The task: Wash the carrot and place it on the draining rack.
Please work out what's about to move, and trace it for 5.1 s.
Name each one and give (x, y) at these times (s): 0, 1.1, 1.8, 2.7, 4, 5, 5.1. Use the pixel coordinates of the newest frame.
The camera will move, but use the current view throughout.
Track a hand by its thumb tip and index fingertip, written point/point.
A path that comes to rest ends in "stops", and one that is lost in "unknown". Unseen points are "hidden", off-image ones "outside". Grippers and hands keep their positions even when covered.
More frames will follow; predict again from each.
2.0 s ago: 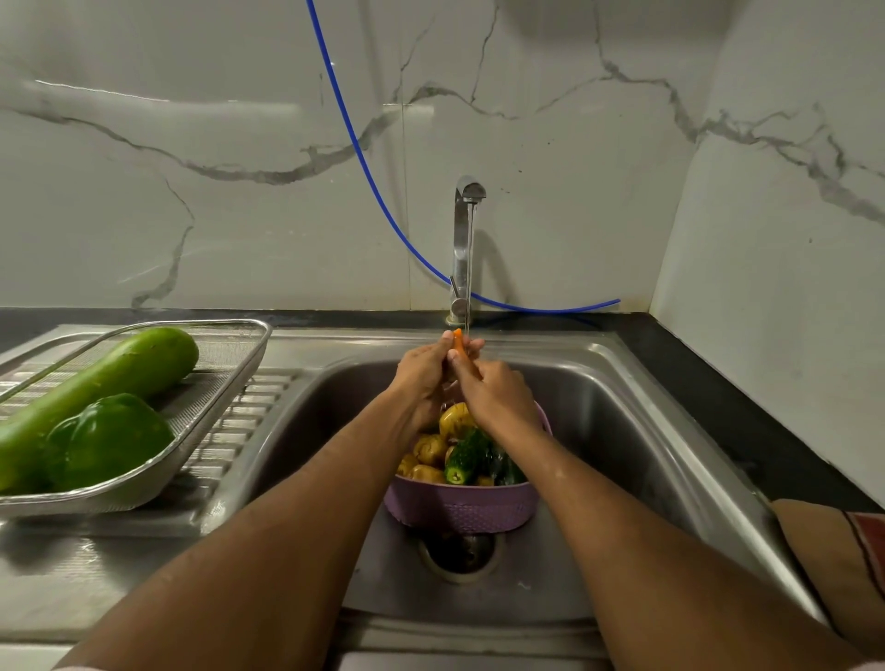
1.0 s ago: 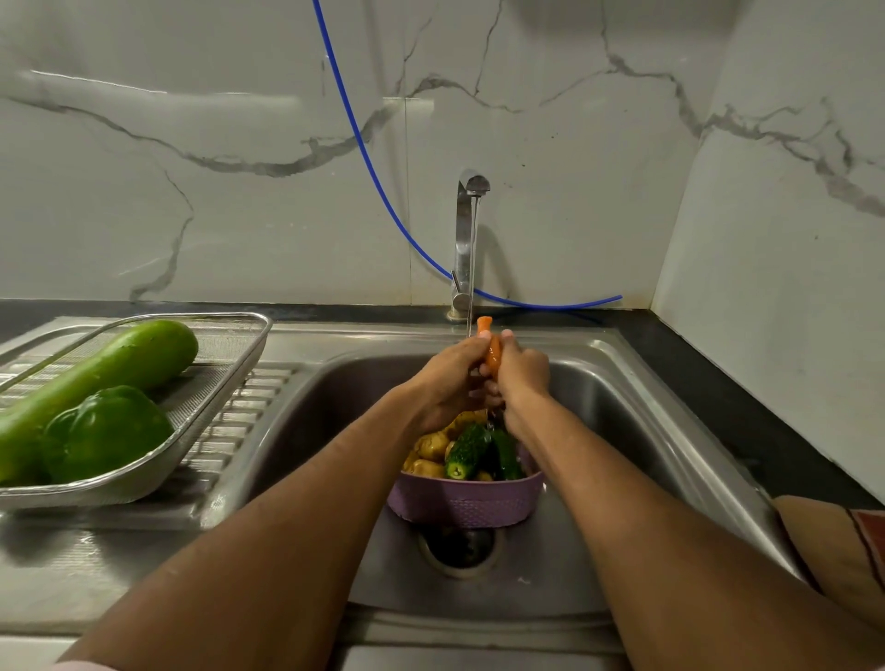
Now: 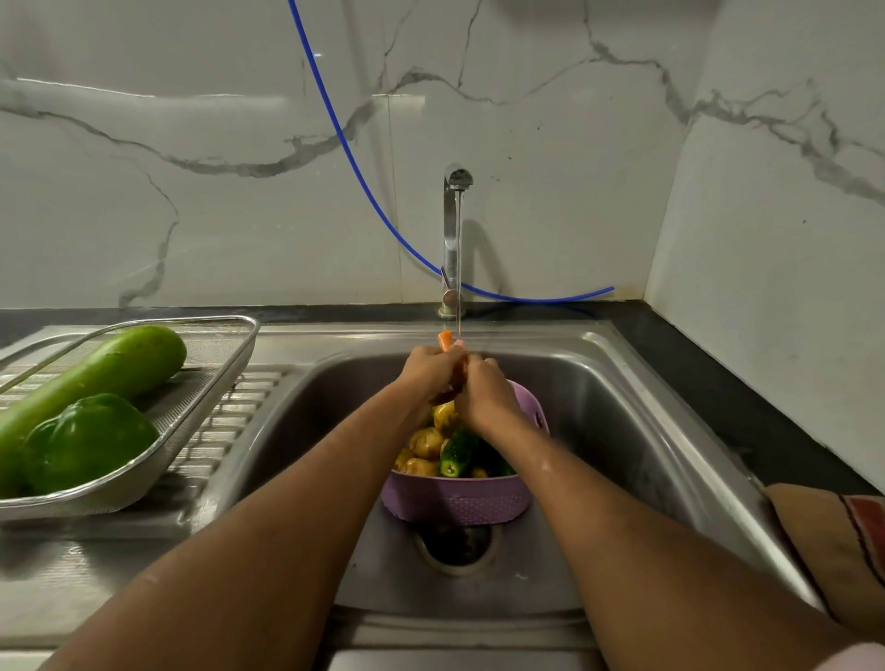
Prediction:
orange carrot: (452, 356) (454, 340) (456, 335) (459, 347) (442, 399) (442, 377) (440, 358)
left hand: (462, 345)/(466, 362) (459, 332)/(463, 340) (469, 330)/(481, 343) (470, 347)/(475, 358) (441, 394)/(432, 405) (450, 384)/(439, 374) (444, 365)/(435, 350)
right hand: (459, 382)/(457, 363) (474, 342)/(462, 352) (488, 330)/(472, 364) (475, 360)/(470, 390) (457, 359)/(459, 388) (468, 351)/(469, 378) (472, 326)/(476, 339)

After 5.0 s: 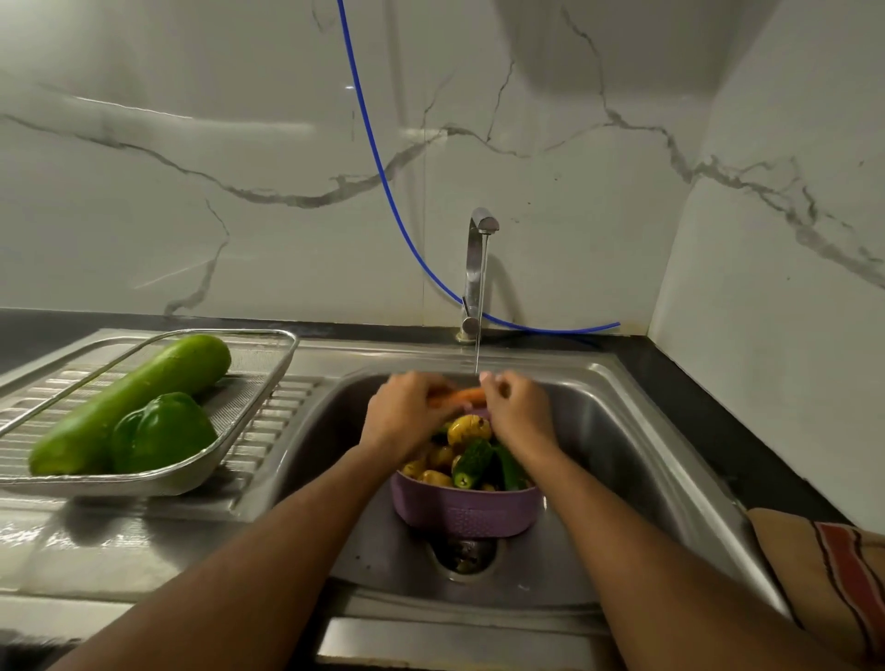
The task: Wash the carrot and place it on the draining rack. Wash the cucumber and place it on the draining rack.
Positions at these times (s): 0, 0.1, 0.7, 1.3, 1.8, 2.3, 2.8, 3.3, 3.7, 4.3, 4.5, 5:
orange carrot: (459, 397) (458, 381) (473, 398) (461, 427) (213, 306) (58, 400) (94, 391) stops
dark green cucumber with a pale tip: (473, 462) (473, 462) (473, 462) (473, 462) (473, 462) (473, 462) (479, 473) (486, 446) (489, 400) (492, 394) (495, 397) (487, 389)
left hand: (467, 404)/(457, 395) (463, 386)/(455, 372) (473, 406)/(471, 390) (462, 418)/(458, 434) (229, 303)/(205, 305) (83, 394)/(46, 402) (308, 345)/(294, 356) (473, 400)/(475, 412) (469, 362)/(482, 372) (501, 381)/(490, 362) (498, 382)/(490, 371) (492, 375)/(486, 360)
right hand: (484, 375)/(483, 400) (489, 353)/(492, 365) (483, 364)/(488, 353) (467, 396)/(474, 408) (455, 461)/(470, 461) (461, 462)/(472, 453) (453, 466)/(481, 442) (482, 417)/(500, 403) (500, 385)/(494, 393) (477, 423)/(479, 419) (481, 422)/(488, 417) (472, 419)/(479, 404)

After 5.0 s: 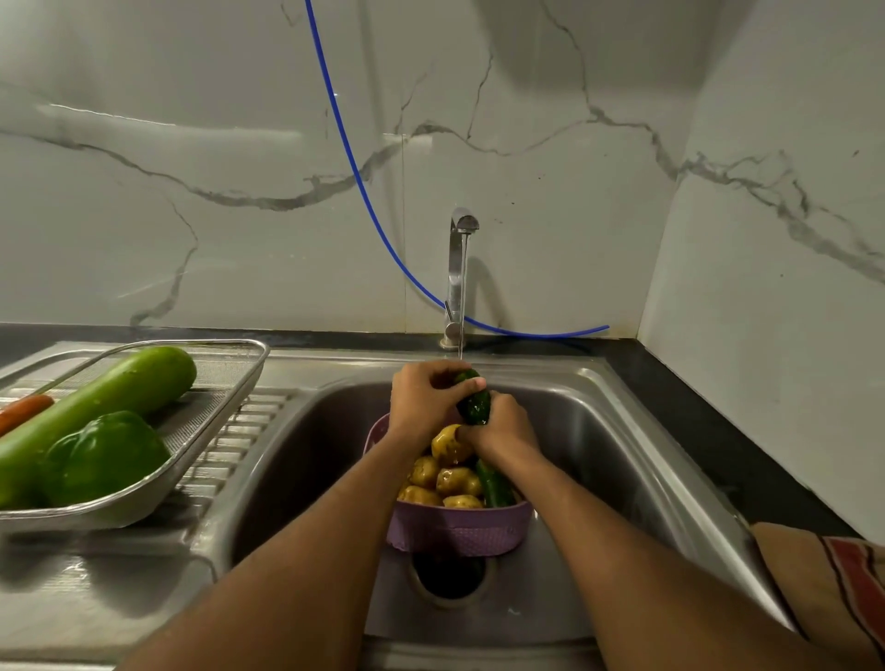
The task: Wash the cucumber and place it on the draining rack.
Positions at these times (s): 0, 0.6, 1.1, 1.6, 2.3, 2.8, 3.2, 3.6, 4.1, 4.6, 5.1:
dark green cucumber with a pale tip: (472, 397) (469, 405) (461, 402) (446, 387) (462, 399) (463, 407) (453, 410) (452, 395) (464, 407) (469, 401) (481, 405)
left hand: (476, 382)/(469, 366) (460, 371)/(482, 388) (445, 362)/(462, 383) (432, 362)/(460, 391) (451, 362)/(466, 390) (449, 369)/(468, 398) (440, 371)/(453, 408) (443, 362)/(465, 386) (458, 371)/(474, 403) (455, 369)/(475, 397) (472, 363)/(488, 400)
right hand: (456, 430)/(463, 413) (452, 435)/(460, 418) (443, 420)/(457, 406) (453, 371)/(462, 360) (466, 376)/(467, 366) (463, 384)/(456, 390) (461, 381)/(466, 366) (463, 376)/(468, 354) (472, 380)/(459, 385) (479, 372)/(460, 386) (488, 365)/(459, 385)

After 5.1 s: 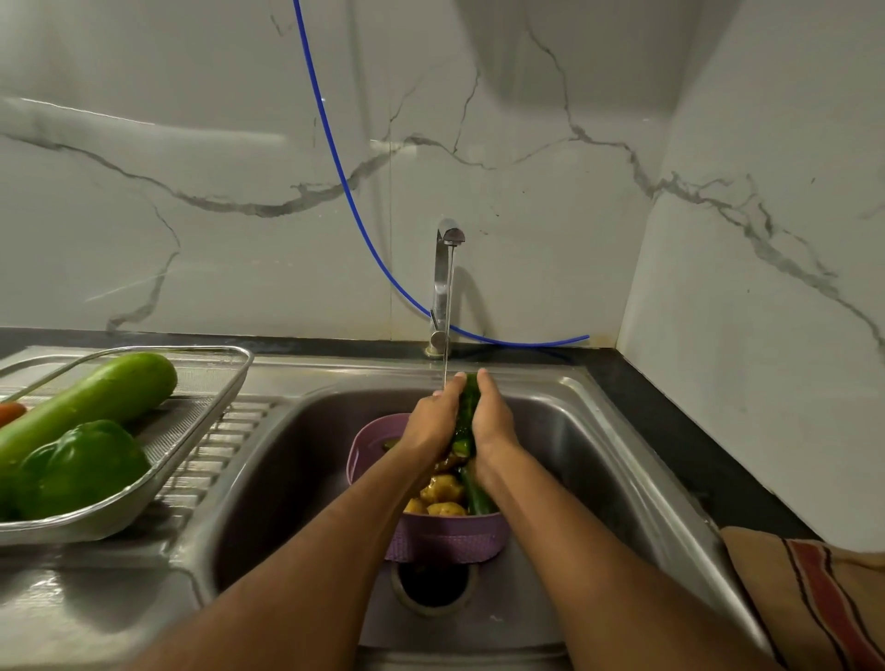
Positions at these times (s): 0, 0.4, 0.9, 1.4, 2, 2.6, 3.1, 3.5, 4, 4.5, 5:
dark green cucumber with a pale tip: (466, 414) (443, 403) (449, 402) (443, 407) (441, 408) (443, 409) (439, 399) (446, 396) (455, 423) (452, 417) (462, 425)
left hand: (457, 373)/(473, 409) (439, 370)/(460, 396) (451, 377)/(475, 398) (432, 383)/(453, 416) (428, 385)/(451, 417) (428, 381)/(449, 412) (424, 385)/(449, 416) (434, 374)/(440, 395) (452, 386)/(458, 392) (431, 363)/(437, 401) (455, 352)/(447, 385)
right hand: (474, 374)/(445, 394) (447, 367)/(426, 392) (462, 364)/(439, 385) (445, 390)/(429, 404) (446, 386)/(428, 406) (450, 384)/(434, 401) (447, 387)/(432, 398) (445, 390)/(428, 407) (461, 402)/(450, 422) (468, 382)/(471, 424) (470, 389)/(450, 422)

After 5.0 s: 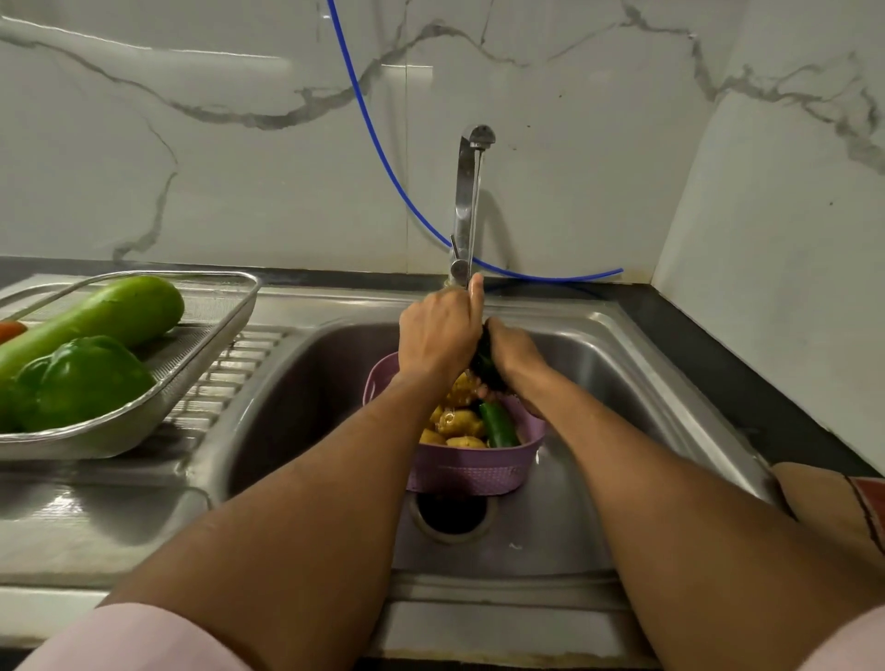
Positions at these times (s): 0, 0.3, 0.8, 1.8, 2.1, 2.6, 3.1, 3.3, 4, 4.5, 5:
dark green cucumber with a pale tip: (484, 357) (461, 338) (470, 346) (466, 341) (470, 324) (477, 339) (491, 330) (485, 333) (460, 325) (461, 340) (483, 336)
left hand: (479, 275)/(468, 314) (420, 301)/(439, 332) (459, 302)/(476, 347) (447, 310)/(465, 331) (456, 291)/(473, 316) (470, 305)/(487, 323) (481, 300)/(497, 307) (476, 300)/(494, 317) (449, 304)/(479, 323) (461, 309)/(478, 333) (472, 306)/(478, 344)
right hand: (492, 319)/(470, 355) (464, 303)/(463, 326) (483, 298)/(464, 327) (474, 318)/(456, 336) (468, 307)/(449, 333) (494, 310)/(470, 341) (517, 306)/(484, 332) (510, 306)/(482, 334) (462, 309)/(457, 316) (486, 305)/(470, 339) (488, 310)/(457, 350)

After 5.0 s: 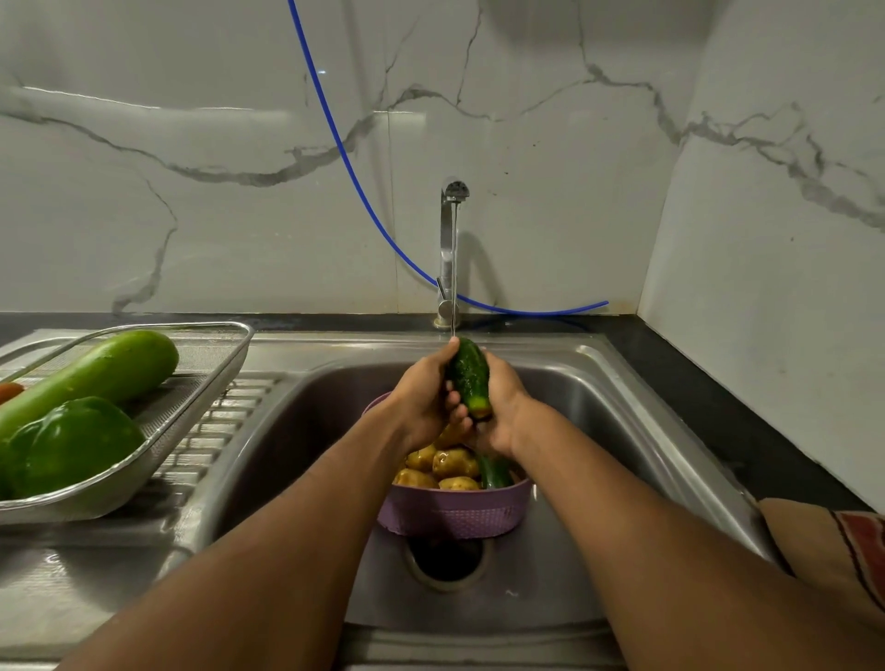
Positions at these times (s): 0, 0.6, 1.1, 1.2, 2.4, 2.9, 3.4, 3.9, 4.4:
dark green cucumber with a pale tip: (470, 376) (462, 354) (467, 373) (465, 366) (463, 368) (437, 402) (436, 337) (444, 361) (451, 372)
left hand: (459, 346)/(465, 384) (454, 326)/(474, 343) (469, 350)/(468, 359) (467, 347)/(460, 353) (443, 364)/(448, 348) (396, 392)/(417, 415) (395, 327)/(418, 353) (400, 350)/(423, 381) (422, 361)/(430, 374)
right hand: (475, 350)/(444, 391) (497, 331)/(471, 363) (495, 363)/(466, 400) (502, 345)/(484, 382) (481, 379)/(475, 366) (444, 363)/(458, 400) (467, 308)/(467, 333) (467, 318)/(469, 355) (476, 333)/(475, 367)

